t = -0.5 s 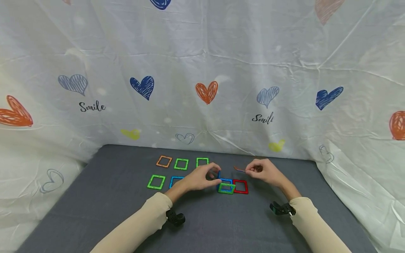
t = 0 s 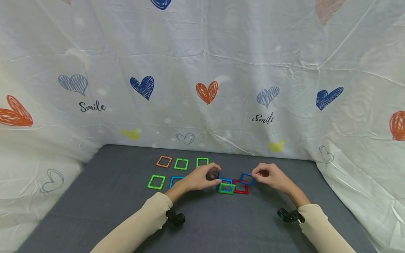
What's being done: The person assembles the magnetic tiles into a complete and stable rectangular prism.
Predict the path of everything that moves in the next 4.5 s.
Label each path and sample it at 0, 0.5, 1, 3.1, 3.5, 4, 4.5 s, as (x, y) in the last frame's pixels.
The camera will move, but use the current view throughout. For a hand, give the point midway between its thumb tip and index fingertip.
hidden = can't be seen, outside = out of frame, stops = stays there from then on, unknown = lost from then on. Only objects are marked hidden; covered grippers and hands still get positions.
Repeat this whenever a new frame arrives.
orange and blue square magnetic tile: (247, 179) (251, 185) (249, 190) (242, 190) stops
right hand: (252, 177) (254, 181) (253, 187) (245, 189) (246, 188) (246, 188) (248, 184)

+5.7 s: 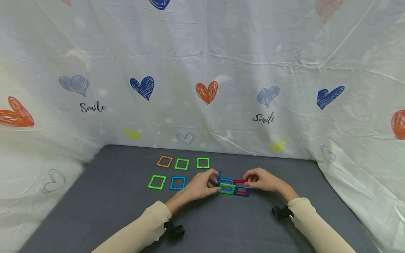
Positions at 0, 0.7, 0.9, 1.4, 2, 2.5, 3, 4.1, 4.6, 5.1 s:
orange and blue square magnetic tile: (242, 191) (229, 197) (225, 198) (213, 198) (210, 195) (210, 193) (211, 192) (209, 180) (212, 177) (212, 176)
red, blue and green magnetic tile assembly: (232, 186) (227, 188) (227, 189) (223, 189) (221, 189) (221, 190) (221, 189) (220, 187) stops
left hand: (219, 183) (213, 177) (213, 177) (216, 176) (213, 178) (206, 193) (211, 193) (204, 178) (206, 174) (206, 174)
right hand: (243, 185) (242, 198) (240, 201) (231, 207) (235, 194) (237, 180) (232, 180) (234, 198) stops

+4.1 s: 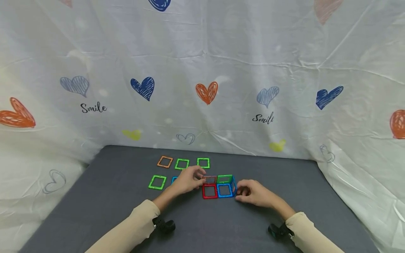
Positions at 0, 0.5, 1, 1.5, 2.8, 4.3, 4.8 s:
left hand: (204, 178) (206, 174) (206, 174) (204, 175) (174, 187) stops

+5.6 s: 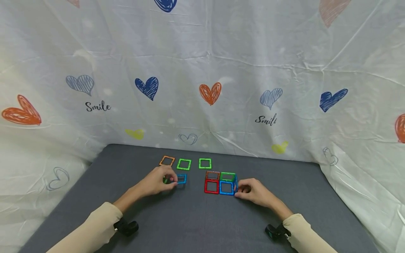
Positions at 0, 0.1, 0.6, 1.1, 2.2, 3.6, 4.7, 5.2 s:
blue square magnetic tile: (180, 179) (181, 179) (185, 184) (194, 188) (207, 190) (223, 193) (227, 192) (228, 192)
left hand: (175, 184) (176, 184) (179, 182) (189, 184) (204, 187) (222, 190) stops

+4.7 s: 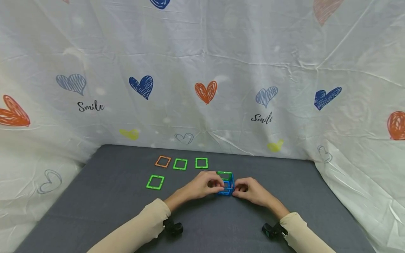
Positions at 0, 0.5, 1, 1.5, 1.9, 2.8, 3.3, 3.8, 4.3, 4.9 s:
left hand: (222, 190) (220, 190) (220, 189) (220, 189) (220, 189) (191, 184) (172, 185) (158, 182) (154, 186) (152, 189)

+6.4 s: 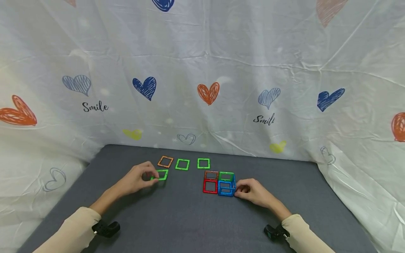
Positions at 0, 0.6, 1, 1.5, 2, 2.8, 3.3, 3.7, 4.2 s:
green square magnetic tile: (160, 175) (167, 176) (171, 181) (176, 182) (181, 185) (199, 189) (206, 191) (209, 190) (210, 189)
left hand: (156, 181) (163, 180) (167, 180) (171, 180) (179, 183) (198, 187) (205, 188) (208, 187) (209, 187)

